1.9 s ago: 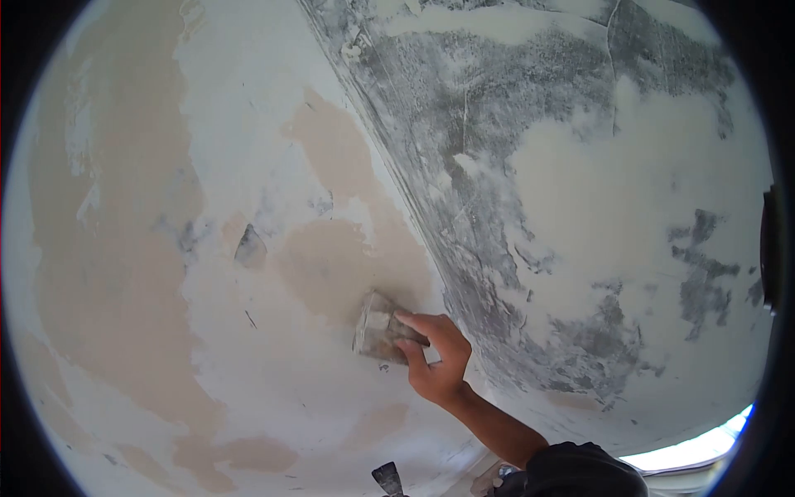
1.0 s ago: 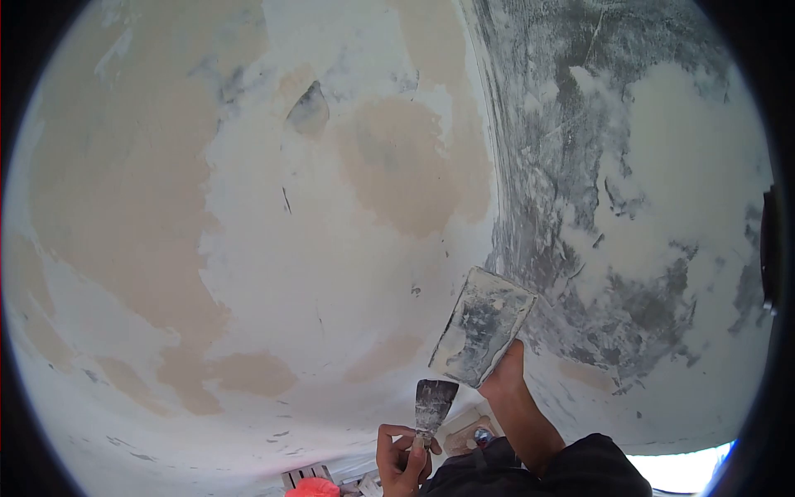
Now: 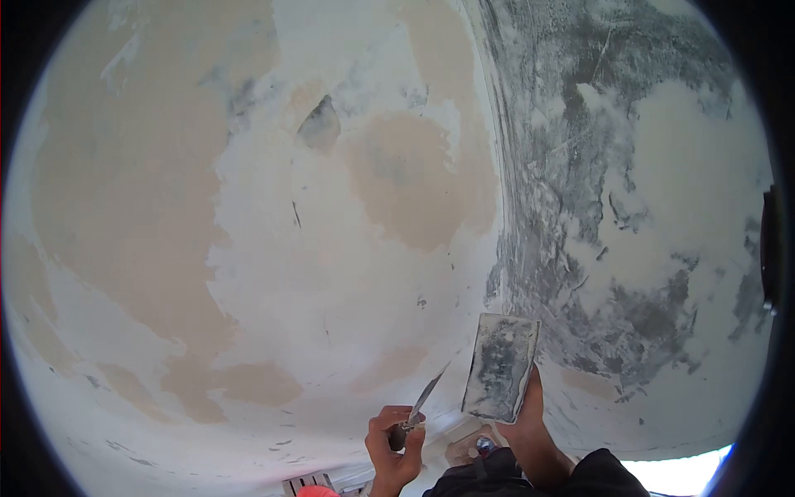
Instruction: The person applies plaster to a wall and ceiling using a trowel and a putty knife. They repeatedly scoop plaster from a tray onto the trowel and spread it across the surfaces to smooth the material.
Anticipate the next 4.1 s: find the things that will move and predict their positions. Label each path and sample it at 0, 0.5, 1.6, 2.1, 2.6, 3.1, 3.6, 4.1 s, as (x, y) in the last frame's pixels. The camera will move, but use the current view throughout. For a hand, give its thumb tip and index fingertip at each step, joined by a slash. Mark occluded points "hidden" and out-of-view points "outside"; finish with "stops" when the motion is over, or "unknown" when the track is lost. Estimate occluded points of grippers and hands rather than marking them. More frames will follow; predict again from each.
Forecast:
rectangular plastering trowel: (501, 368) (485, 373) (466, 201) (441, 218) (324, 444) outside outside outside
metal putty knife: (421, 401) (443, 393) (419, 428) (423, 419) (347, 476) outside outside outside
left hand: (421, 424)/(402, 416) (428, 412)/(421, 406) (431, 424)/(427, 422) (421, 433)/(417, 434) (361, 489)/(361, 490) outside outside outside
right hand: (517, 357)/(499, 343) (494, 365)/(496, 338) (483, 224)/(495, 205) (467, 246)/(465, 228) (339, 440)/(331, 421) outside/(333, 495) outside outside

